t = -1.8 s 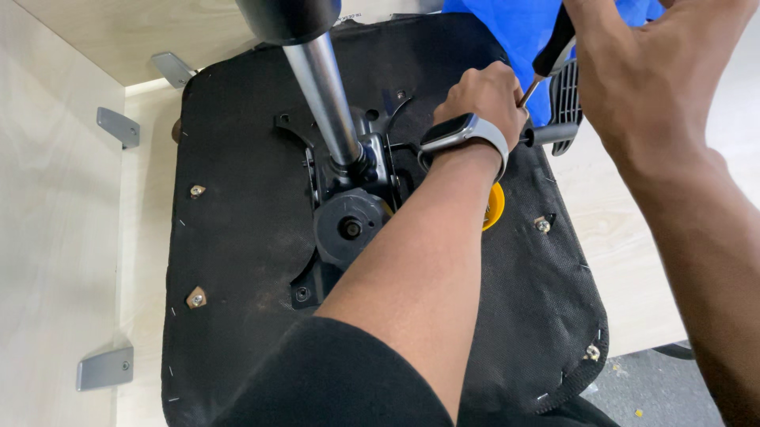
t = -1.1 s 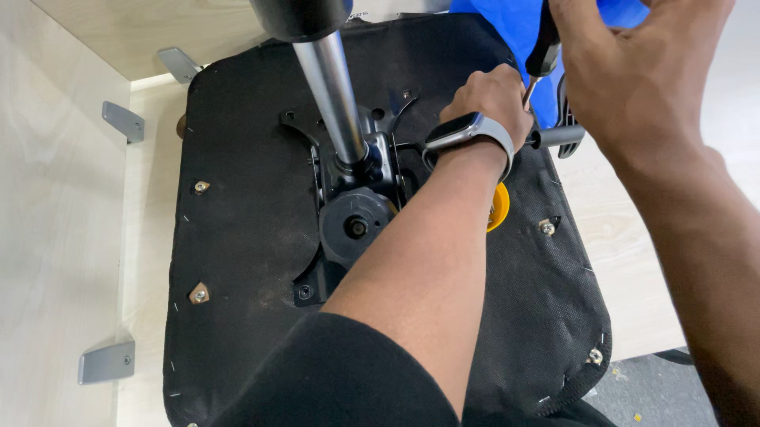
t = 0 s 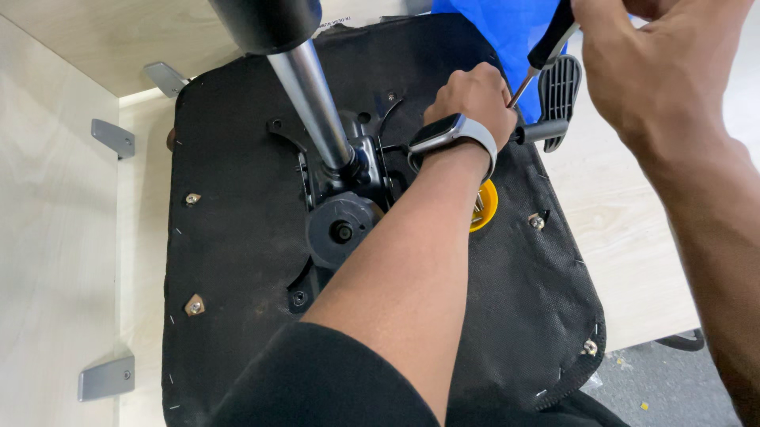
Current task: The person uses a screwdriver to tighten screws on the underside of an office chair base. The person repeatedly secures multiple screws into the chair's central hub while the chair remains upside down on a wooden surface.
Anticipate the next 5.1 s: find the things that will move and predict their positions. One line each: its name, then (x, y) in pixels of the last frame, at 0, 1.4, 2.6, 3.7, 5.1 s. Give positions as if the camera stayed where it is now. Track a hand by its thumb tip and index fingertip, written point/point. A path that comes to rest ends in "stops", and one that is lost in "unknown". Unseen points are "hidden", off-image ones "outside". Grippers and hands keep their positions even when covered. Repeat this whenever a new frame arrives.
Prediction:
black-handled screwdriver: (543, 51) (539, 45) (551, 49) (543, 51) (525, 55)
right hand: outside/(593, 14) outside/(579, 16) outside/(598, 21) outside/(593, 28) (553, 19)/(557, 11)

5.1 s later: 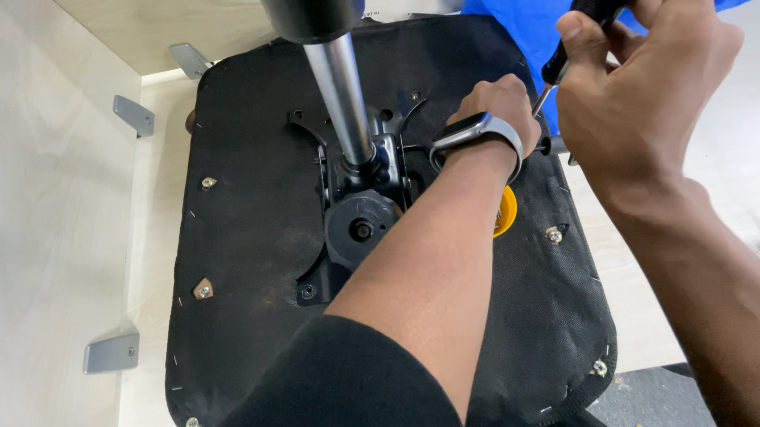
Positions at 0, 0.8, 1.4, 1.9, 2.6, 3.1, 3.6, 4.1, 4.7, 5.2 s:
black-handled screwdriver: (558, 64) (588, 56) (574, 51) (568, 57) (574, 54) (583, 54) (640, 8) (647, 112) (600, 211) (543, 166)
left hand: (526, 118)/(515, 106) (524, 117)/(514, 108) (529, 115)/(512, 103) (530, 114)/(514, 105) (536, 118)/(515, 104) (537, 121)/(519, 112) (543, 75)/(541, 36) (574, 244)/(577, 216) (491, 260)/(476, 245) (501, 234)/(484, 208)
right hand: (590, 29)/(597, 21) (642, 8)/(633, 16) (609, 11)/(602, 34) (606, 13)/(598, 25) (602, 3)/(598, 28) (621, 12)/outside (634, 13)/(626, 25) (638, 61)/(642, 62) (536, 174)/(545, 151) (513, 190)/(525, 167)

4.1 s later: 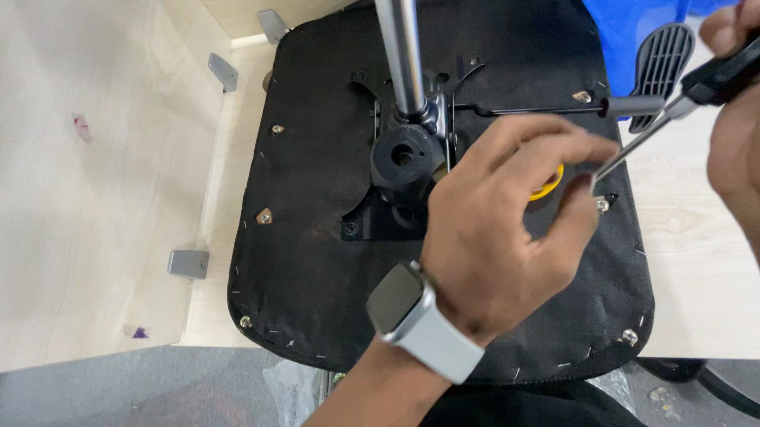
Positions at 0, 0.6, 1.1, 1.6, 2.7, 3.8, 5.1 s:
black-handled screwdriver: (703, 88) (640, 192) (586, 145) (571, 145) (568, 220) (534, 206) (541, 202)
silver screw: hidden hidden hidden hidden (498, 227) (491, 241) (489, 221)
left hand: (584, 188)/(590, 161) (513, 220)/(500, 206) (528, 199)/(515, 176) (499, 245)/(499, 237) (424, 245)/(340, 208) (416, 244)/(360, 209) (481, 232)/(469, 205)
right hand: (698, 32)/(703, 34) (575, 150)/(589, 128) (550, 167)/(567, 146) (537, 166)/(568, 144) (501, 214)/(511, 199) (488, 230)/(496, 218) (503, 233)/(503, 207)

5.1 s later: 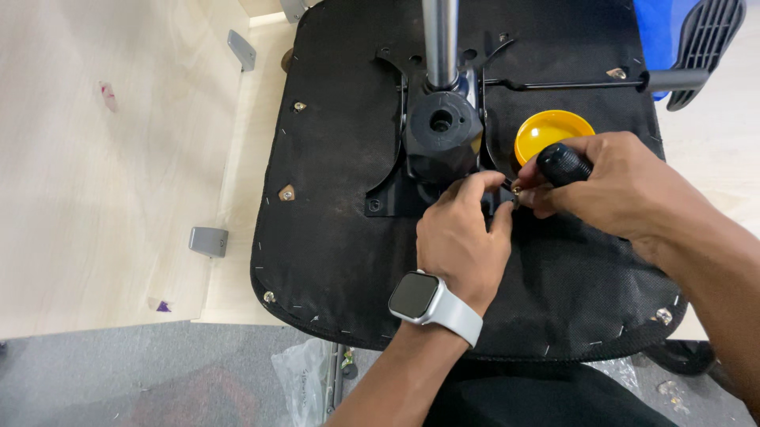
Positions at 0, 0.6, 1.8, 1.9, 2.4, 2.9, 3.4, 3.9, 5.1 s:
black-handled screwdriver: (570, 172) (642, 180) (593, 97) (592, 93) (557, 72) (544, 74) (546, 80) (562, 77) (539, 83)
left hand: (510, 202)/(497, 176) (523, 202)/(515, 183) (519, 207)/(515, 192) (521, 207)/(516, 190) (519, 212)/(516, 194) (522, 214)/(514, 197) (519, 210)/(515, 196) (513, 212)/(512, 193) (515, 212)/(507, 193)
right hand: (531, 204)/(529, 180) (563, 147)/(573, 138) outside/(633, 53) outside/(616, 45) (626, 20)/outside (599, 25)/outside (590, 44)/outside (585, 57)/outside (581, 61)/outside

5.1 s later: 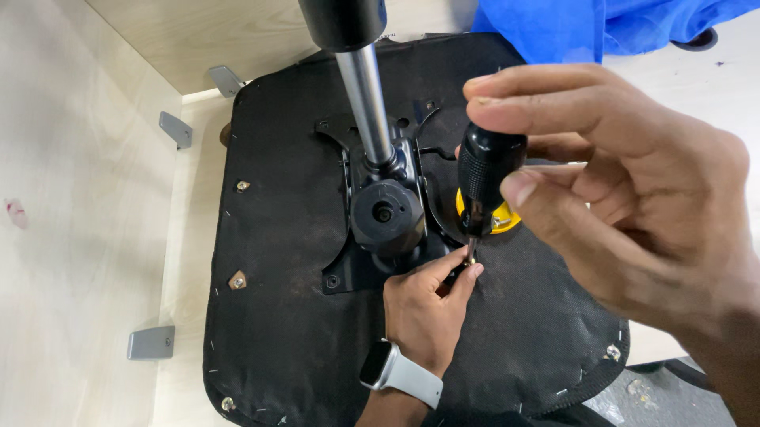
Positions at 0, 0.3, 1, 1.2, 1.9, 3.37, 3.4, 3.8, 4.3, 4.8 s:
black-handled screwdriver: (483, 196) (491, 194) (485, 187) (490, 187) (486, 198) (504, 194) stops
right hand: (516, 176)/(492, 114) (497, 181)/(495, 120) (523, 169)/(501, 112) (506, 173)/(494, 110) (494, 185)/(475, 125) (522, 174)/(509, 113) (518, 177)/(509, 116) (548, 168)/(518, 94) (531, 175)/(520, 110) (535, 167)/(511, 101)

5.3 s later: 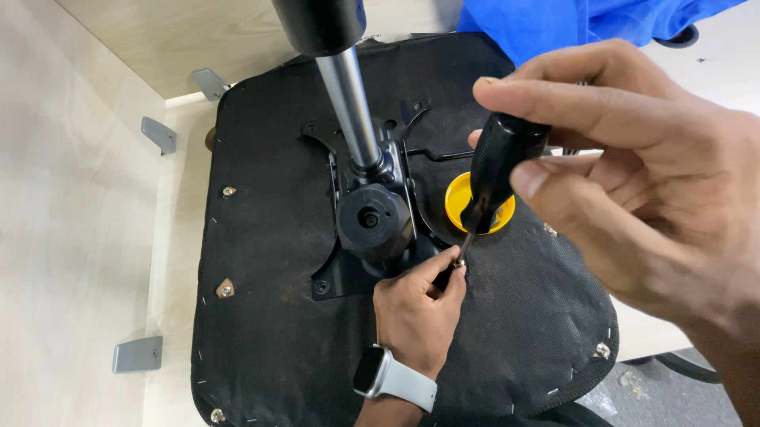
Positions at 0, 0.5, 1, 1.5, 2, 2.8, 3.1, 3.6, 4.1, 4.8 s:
right hand: (523, 161)/(495, 98) (502, 167)/(499, 108) (510, 169)/(508, 109) (514, 167)/(514, 103) (528, 164)/(508, 109) (494, 180)/(504, 113) (525, 166)/(504, 101) (546, 159)/(521, 108) (521, 164)/(521, 115) (529, 183)/(523, 130)

